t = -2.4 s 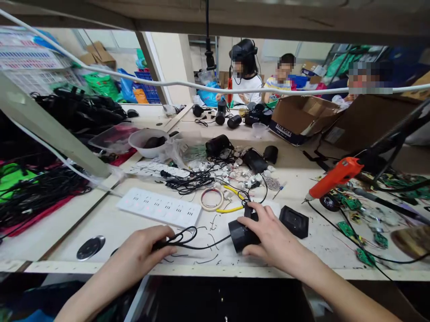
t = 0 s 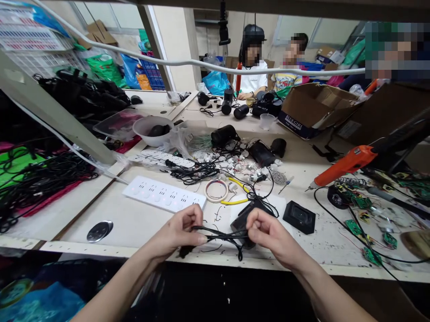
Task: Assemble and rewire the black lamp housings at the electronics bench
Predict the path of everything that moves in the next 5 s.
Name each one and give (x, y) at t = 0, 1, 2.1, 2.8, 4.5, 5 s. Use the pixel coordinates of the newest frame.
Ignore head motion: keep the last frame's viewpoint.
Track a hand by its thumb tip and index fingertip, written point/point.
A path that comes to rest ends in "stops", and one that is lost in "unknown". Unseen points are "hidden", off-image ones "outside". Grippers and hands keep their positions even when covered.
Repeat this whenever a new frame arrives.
black lamp housing base: (247, 219) (247, 219) (247, 219) (254, 214) (256, 219) (255, 221)
curved black housing cover: (247, 218) (247, 218) (247, 218) (255, 213) (255, 217) (255, 219)
black power cord with plug: (218, 237) (203, 245) (204, 245) (195, 232) hidden (180, 238)
orange electric screwdriver: (344, 166) (344, 166) (352, 172) (359, 174) (359, 174) (348, 172)
left hand: (209, 243)/(198, 229) (188, 231)/(191, 222) (174, 231)/(183, 228) (189, 202)/(192, 200) unknown
right hand: (245, 230)/(248, 232) (289, 223)/(282, 223) (327, 171)/(340, 172) (247, 233)/(235, 216) (324, 213)/(334, 204) (335, 170)/(328, 164)

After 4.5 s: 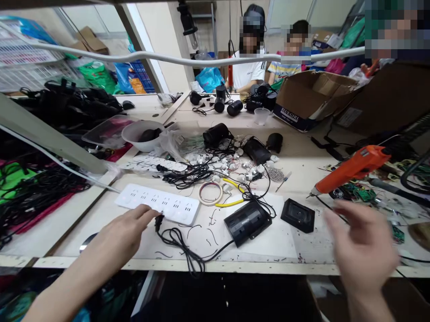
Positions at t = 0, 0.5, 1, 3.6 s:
black lamp housing base: (248, 223) (249, 224) (247, 227) (236, 230)
curved black housing cover: (247, 221) (249, 222) (247, 225) (236, 229)
orange electric screwdriver: (351, 169) (343, 167) (315, 209) hidden
right hand: (319, 214)/(330, 204) (330, 166)/(323, 158) (380, 222)/(284, 195) unknown

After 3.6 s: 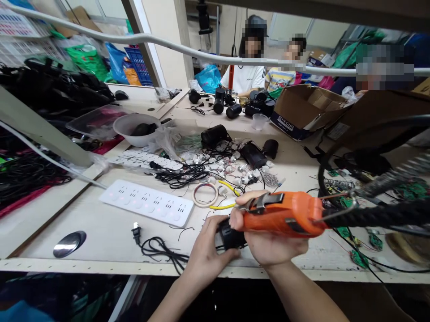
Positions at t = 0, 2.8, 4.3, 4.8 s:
black lamp housing base: (231, 234) (237, 228) (233, 229) (234, 231)
curved black housing cover: (231, 233) (237, 225) stops
left hand: (232, 249)/(230, 220) (234, 248)/(218, 217) (223, 251)/(215, 222) (223, 250)/(212, 218)

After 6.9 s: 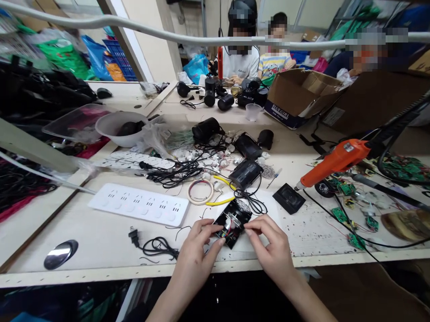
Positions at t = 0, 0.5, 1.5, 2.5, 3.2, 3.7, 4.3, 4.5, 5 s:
soldering iron: (388, 191) (388, 191) (388, 191) hidden (299, 269) (297, 268) (295, 268) (295, 268) (299, 257)
left hand: (222, 237)/(224, 229) (220, 241)/(223, 225) (230, 225)/(229, 224) (240, 223)/(238, 226) (238, 223)/(234, 226) (237, 222)/(232, 227) (239, 223)/(234, 227) (239, 222)/(234, 227) (241, 226)/(239, 230)
right hand: (251, 229)/(243, 230) (232, 230)/(229, 234) (237, 223)/(233, 226) unknown

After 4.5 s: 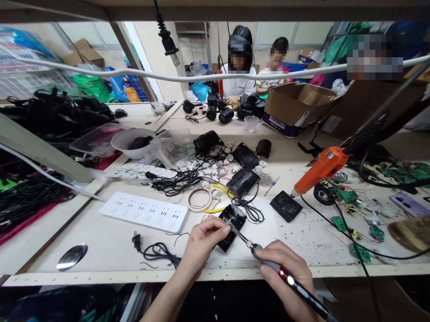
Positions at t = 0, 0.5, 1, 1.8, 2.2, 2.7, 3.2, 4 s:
soldering iron: (282, 272) (285, 261) (258, 259) (237, 265) (248, 260) (349, 268) (338, 199) (338, 205)
left hand: (231, 227)/(227, 232) (234, 231)/(233, 235) (235, 234)/(238, 241) (214, 227)/(215, 231) (215, 228)/(219, 232) (241, 243)/(243, 241) stops
right hand: (261, 265)/(255, 256) (262, 245)/(256, 228) (246, 239)/(233, 235) (235, 250)/(223, 240) (237, 244)/(230, 239) (335, 245)/(334, 238) (334, 196)/(337, 185) (339, 202)/(337, 189)

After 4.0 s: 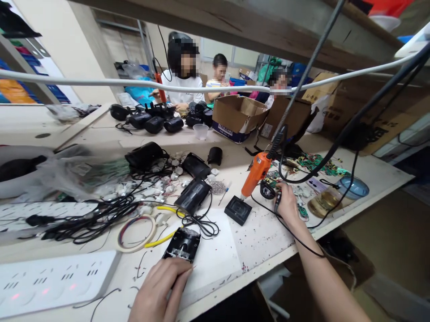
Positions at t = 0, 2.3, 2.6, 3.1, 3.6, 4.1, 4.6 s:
black lamp housing base: (182, 248) (176, 259) (182, 255) (195, 249) (195, 255) stops
soldering iron: (277, 199) (280, 261) (257, 263) (289, 276) (296, 309) (283, 295) (281, 291)
soldering iron stand with coil: (269, 189) (271, 238) (251, 245) (243, 243) stops
right hand: (277, 196)/(275, 186) (264, 246)/(276, 235) (241, 253)/(255, 239) (274, 262)/(274, 253) (283, 301)/(273, 278) (266, 284)/(256, 267) (264, 281)/(255, 266)

